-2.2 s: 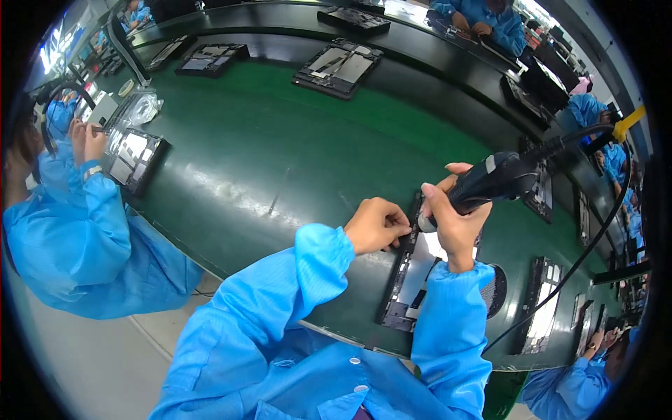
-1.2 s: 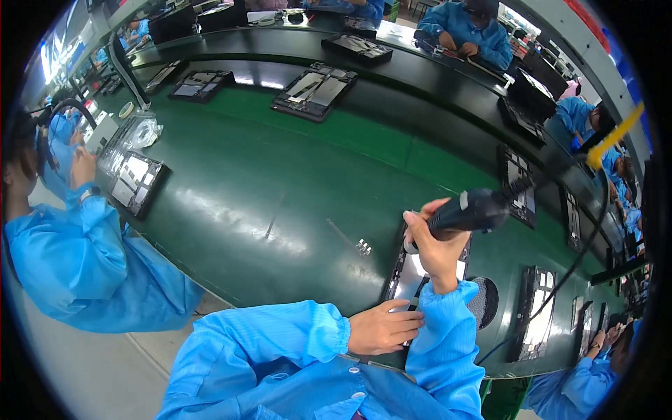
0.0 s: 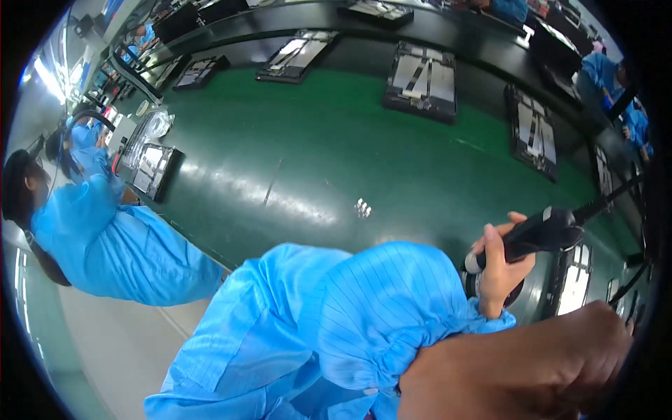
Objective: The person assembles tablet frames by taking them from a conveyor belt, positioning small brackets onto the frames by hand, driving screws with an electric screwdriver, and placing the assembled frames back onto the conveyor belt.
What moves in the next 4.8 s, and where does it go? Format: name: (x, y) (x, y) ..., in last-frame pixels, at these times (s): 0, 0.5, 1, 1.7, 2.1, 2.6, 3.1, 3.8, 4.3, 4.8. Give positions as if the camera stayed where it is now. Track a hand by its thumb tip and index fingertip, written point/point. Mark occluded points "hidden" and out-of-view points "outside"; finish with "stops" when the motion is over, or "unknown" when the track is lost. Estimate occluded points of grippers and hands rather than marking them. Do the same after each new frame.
black electric screwdriver: (530, 236) (516, 233) (521, 232) (529, 217) (493, 226) (510, 220) (437, 196) (424, 183) (501, 206) (497, 174)
black tablet frame with silver panel: (533, 131) (533, 131) (533, 131) (533, 131) (533, 131) (533, 131) (533, 131) (461, 88) (395, 214) (369, 242)
left hand: (506, 369)/(529, 336) (369, 281)/(369, 256) (381, 250)/(383, 192) (297, 249)/(331, 146) (227, 208)/(240, 89) (313, 232)/(299, 121) (323, 206)/(334, 153) (400, 95)/(420, 80) (326, 268)/(344, 249) (325, 315)/(350, 277)
right hand: (477, 214)/(500, 198) (473, 226)/(496, 209) (463, 236)/(494, 213) (444, 220)/(476, 199) (427, 226)/(461, 206) (445, 215)/(471, 202) (419, 219)/(443, 201) (417, 218)/(446, 193) (453, 208)/(477, 201) (433, 170)/(458, 163)

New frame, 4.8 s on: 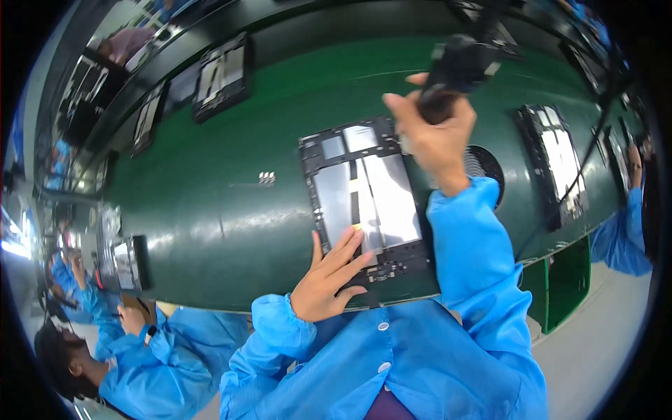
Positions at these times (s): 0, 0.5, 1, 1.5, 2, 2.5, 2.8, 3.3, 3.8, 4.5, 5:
black electric screwdriver: (454, 76) (515, 127) (541, 119) (553, 121) (534, 101) (523, 98) (551, 118) (541, 129) (419, 99) (357, 88) (364, 106)
small metal bracket: hidden (270, 176) (265, 185) (330, 192) (365, 189) (315, 179) (312, 189) (330, 189) stops
left hand: (358, 293)/(363, 245) (264, 185)/(259, 173) (257, 192)/(250, 188) (321, 199)/(316, 202) (360, 201)/(357, 194) (306, 184)/(300, 176) (303, 191)/(301, 182) (329, 191)/(327, 189) (334, 186)/(334, 183) (335, 184)/(328, 176) (331, 180)/(326, 175)
right hand: (390, 100)/(410, 84) (447, 144)/(463, 114) (480, 120)/(496, 106) (495, 118)/(513, 103) (480, 101)/(497, 86) (471, 104)/(486, 92) (495, 109)/(512, 94) (468, 126)/(494, 99) (322, 155)/(339, 109) (291, 157)/(299, 121) (286, 177)/(296, 144)

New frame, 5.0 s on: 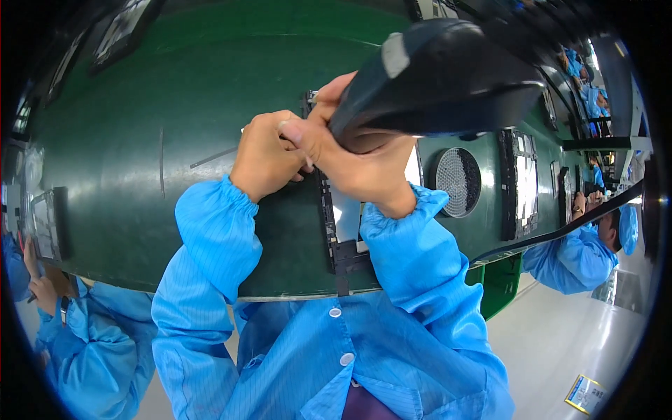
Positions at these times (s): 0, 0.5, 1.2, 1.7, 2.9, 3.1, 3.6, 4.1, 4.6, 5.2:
black electric screwdriver: (425, 84) (565, 153) (529, 130) (547, 134) (421, 57) (501, 86) (541, 159) (469, 154) (426, 147) (424, 122)
black tablet frame with silver panel: (355, 202) (355, 202) (355, 202) (355, 202) (355, 202) (355, 202) (339, 146) (251, 0) outside outside
black tablet frame with silver panel: (473, 33) (473, 33) (473, 33) (473, 33) (473, 33) (473, 33) (473, 33) (473, 33) outside (427, 50)
left hand: (310, 145)/(306, 138) (307, 151)/(296, 141) (299, 147)/(288, 141) (302, 146)/(297, 147) (267, 129)/(262, 133) (255, 120)/(251, 123) (352, 237)/(354, 201) (247, 43)/(242, 29) (305, 15)/outside (304, 64)/(326, 39)
right hand: (288, 133)/(316, 93) (482, 126)/(501, 113) (482, 112)/(496, 110) (460, 108)/(487, 88) (307, 95)/(333, 68) (373, 76)/(407, 44) (479, 139)/(504, 125) (411, 160)/(425, 144) (415, 171)/(434, 144) (416, 151)/(434, 127)

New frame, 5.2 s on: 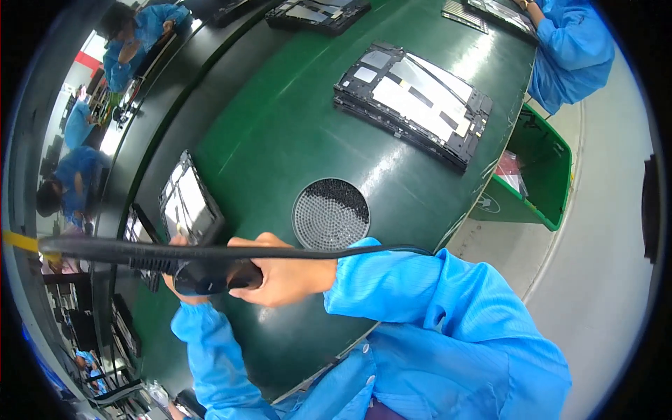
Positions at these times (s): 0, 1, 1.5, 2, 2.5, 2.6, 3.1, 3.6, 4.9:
black electric screwdriver: (215, 276) (256, 184) (277, 189) (280, 190) (267, 185) (288, 132) (288, 127) (286, 122) (225, 232)
black tablet frame with silver panel: (191, 205) (287, 293) stops
small metal bracket: hidden (201, 327) (221, 313) (225, 307) (241, 308) (241, 297) (260, 288) (237, 293) (250, 300)
left hand: (196, 258)/(185, 238) (232, 332)/(227, 333) (232, 310)/(224, 308) (234, 306)/(225, 305) (246, 306)/(239, 312) (249, 296)/(241, 299) (264, 289)/(257, 285) (230, 295)/(225, 288) (240, 312)/(243, 305)
right hand: (236, 287)/(226, 264) (241, 231)/(239, 205) (259, 230)/(253, 201) (262, 230)/(257, 200) (243, 247)/(230, 202) (245, 205)/(247, 163) (253, 178)/(259, 153) (250, 180)/(263, 157) (215, 263)/(206, 231)

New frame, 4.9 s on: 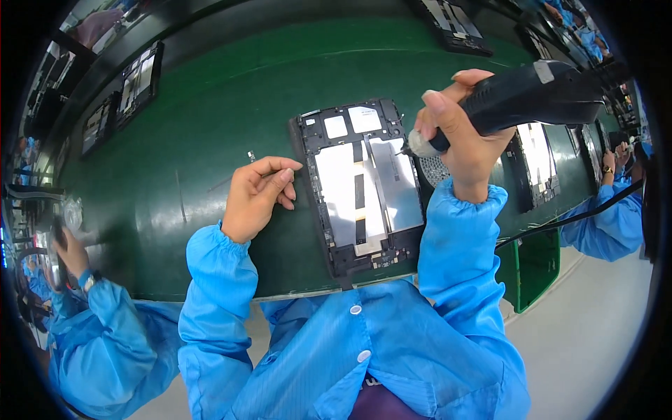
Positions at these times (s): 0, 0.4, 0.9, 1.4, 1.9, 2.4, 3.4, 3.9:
black electric screwdriver: (514, 100) (450, 83) (414, 73) (386, 73) (370, 73) (342, 93) (502, 92) (532, 107)
small metal bracket: (312, 168) (313, 170) (322, 165) (321, 166) hidden hidden (326, 174) (326, 174)
left hand: (291, 172)/(295, 168) (304, 170)/(307, 167) (318, 165)/(317, 161) (325, 162)/(312, 159) (322, 161)/(310, 156) (310, 163)/(300, 159) (302, 172)/(288, 170) (309, 180)/(300, 179)
right hand: (433, 98)/(456, 74) (344, 111)/(369, 80) (308, 126)/(328, 84) (289, 132)/(304, 99) (287, 131)/(300, 103) (282, 147)/(299, 96) (437, 97)/(455, 87) (441, 96)/(464, 79)

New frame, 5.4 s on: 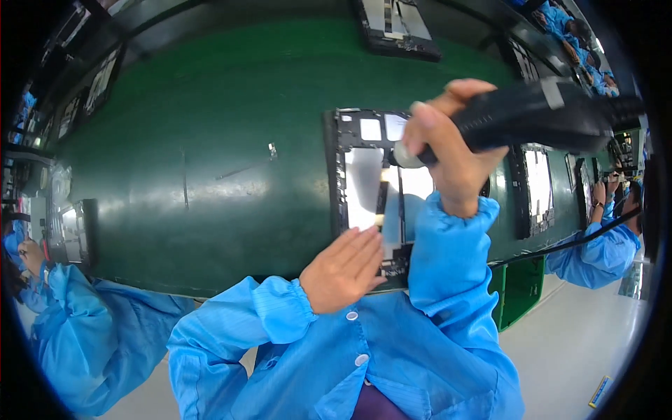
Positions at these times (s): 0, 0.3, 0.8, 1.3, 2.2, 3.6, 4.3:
black electric screwdriver: (514, 118) (504, 155) (441, 161) (389, 134) (516, 136) (533, 155) (517, 143)
black tablet frame with silver panel: (382, 189) (343, 94) (307, 20) stops
black tablet frame with silver panel: (397, 26) (397, 26) (397, 26) (371, 13) (390, 168) (392, 181) (392, 181)
small metal bracket: (272, 150) (272, 150) (272, 150) (272, 150) (272, 150) (261, 157) (352, 213)
left hand: (378, 282)/(380, 252) (330, 169)/(328, 145) (341, 73)/(358, 53) (313, 37)/(335, 12) (343, 247)/(363, 209) (251, 156)/(238, 150) (326, 221)/(324, 223)
right hand: (413, 111)/(444, 84) (430, 155)/(456, 130) (395, 176)/(410, 155) (387, 166)/(400, 143) (457, 142)/(472, 130) (486, 151)/(501, 143) (472, 148)/(485, 142)

